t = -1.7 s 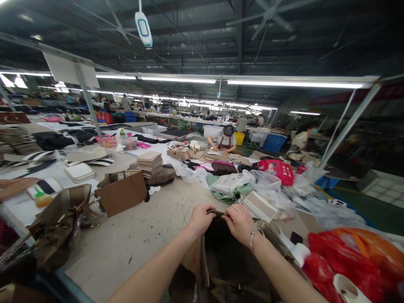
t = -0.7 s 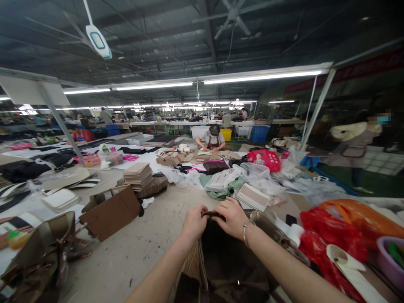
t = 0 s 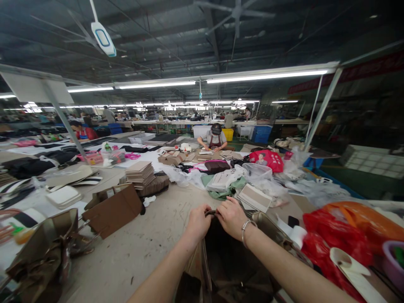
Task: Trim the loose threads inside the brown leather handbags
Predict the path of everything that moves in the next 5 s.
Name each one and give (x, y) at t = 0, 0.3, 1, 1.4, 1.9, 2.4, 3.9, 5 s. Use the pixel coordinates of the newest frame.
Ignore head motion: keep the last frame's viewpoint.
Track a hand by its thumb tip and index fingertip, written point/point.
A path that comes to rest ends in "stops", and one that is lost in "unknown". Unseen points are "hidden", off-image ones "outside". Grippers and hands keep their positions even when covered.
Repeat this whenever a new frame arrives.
left hand: (210, 216)/(212, 214) (212, 214)/(216, 214) (212, 212)/(217, 215) (211, 212)/(216, 214) (211, 211)/(213, 215) (213, 211)/(215, 210) (218, 212)/(220, 211) (216, 212)/(217, 213)
right hand: (217, 212)/(218, 215) (218, 212)/(218, 214) (220, 211)/(219, 213) (222, 215)/(224, 210) (222, 213)/(224, 216) (223, 211)/(224, 210) (225, 214)/(224, 215) (247, 228)/(242, 219)

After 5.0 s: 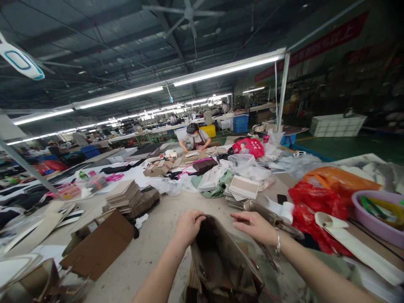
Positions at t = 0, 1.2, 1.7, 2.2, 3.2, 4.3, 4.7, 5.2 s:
brown leather handbag: (221, 265) hidden (208, 243) (228, 259) (214, 281) (222, 285) (223, 284) (223, 281)
right hand: (235, 224)/(230, 215) (275, 302)/(264, 297) (268, 276)/(243, 268) (256, 273)/(251, 270) outside/(270, 280) (199, 246)/(201, 242) (195, 241)/(199, 237) (198, 243)/(199, 238)

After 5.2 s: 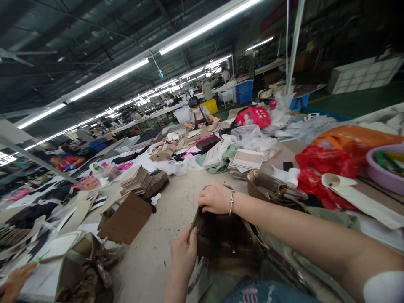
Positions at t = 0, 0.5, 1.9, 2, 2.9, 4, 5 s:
brown leather handbag: (226, 237) (226, 235) (228, 236) (228, 235) (220, 226) (226, 235) (226, 231)
left hand: (196, 230)/(199, 226) (194, 228)/(198, 227) (194, 231)/(199, 232) (197, 232)/(198, 225) (194, 214)/(197, 222) (203, 215)/(201, 213) (205, 193)/(200, 198)
right hand: (202, 211)/(203, 207) (202, 206)/(205, 203) (201, 205)/(201, 202) (201, 205)/(201, 202) (203, 204)/(195, 200) (202, 195)/(204, 193) (254, 208)/(247, 199)

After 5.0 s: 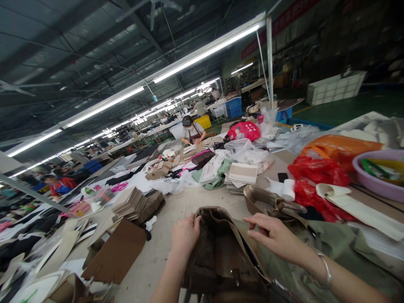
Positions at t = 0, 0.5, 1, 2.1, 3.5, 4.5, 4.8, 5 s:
brown leather handbag: (224, 261) (222, 261) (226, 265) (228, 258) (222, 270) (222, 278) (221, 276) (219, 276)
left hand: (199, 217)/(195, 223) (198, 214)/(195, 224) (200, 213)/(198, 222) (234, 302)/(224, 278) (205, 232)/(201, 232) (204, 223)/(204, 226) stops
right hand: (250, 233)/(243, 222) (275, 262)/(263, 245) outside/(254, 243) (240, 215)/(237, 212) (233, 215)/(236, 220) (239, 220)/(241, 226) (231, 225)/(226, 214) (226, 220)/(231, 226)

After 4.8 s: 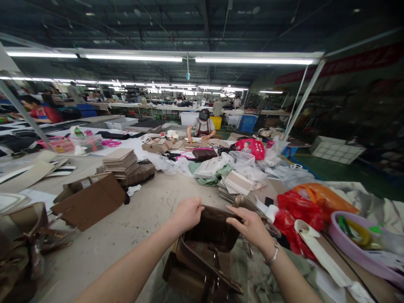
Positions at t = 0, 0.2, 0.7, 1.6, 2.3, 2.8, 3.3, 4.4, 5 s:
brown leather handbag: (205, 257) (204, 256) (202, 259) (210, 250) (209, 251) (205, 253) stops
left hand: (202, 207)/(199, 211) (202, 209)/(200, 213) (201, 209)/(200, 213) (198, 235)/(197, 203) (202, 206)/(201, 210) (198, 209)/(198, 211) (197, 209)/(194, 212) (175, 213)/(185, 189) (198, 213)/(201, 211)
right hand: (230, 219)/(227, 209) (228, 213)/(227, 220) (222, 214)/(222, 213) (210, 208)/(215, 209) (214, 211)/(219, 216) (213, 213)/(217, 216) (204, 214)/(209, 212) (202, 211)/(207, 214) (209, 211)/(214, 216)

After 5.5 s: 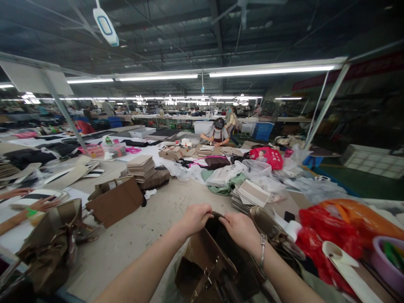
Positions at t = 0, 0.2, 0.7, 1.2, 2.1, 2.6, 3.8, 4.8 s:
left hand: (211, 215)/(211, 216) (210, 216)/(210, 218) (209, 215)/(209, 217) (205, 221)/(206, 214) (207, 211)/(210, 211) stops
right hand: (221, 218)/(227, 225) (217, 224)/(224, 224) (216, 215)/(222, 220) (219, 212)/(222, 217) (219, 213)/(220, 218) (219, 214)/(221, 219) (216, 210)/(219, 213) (216, 211)/(218, 214)

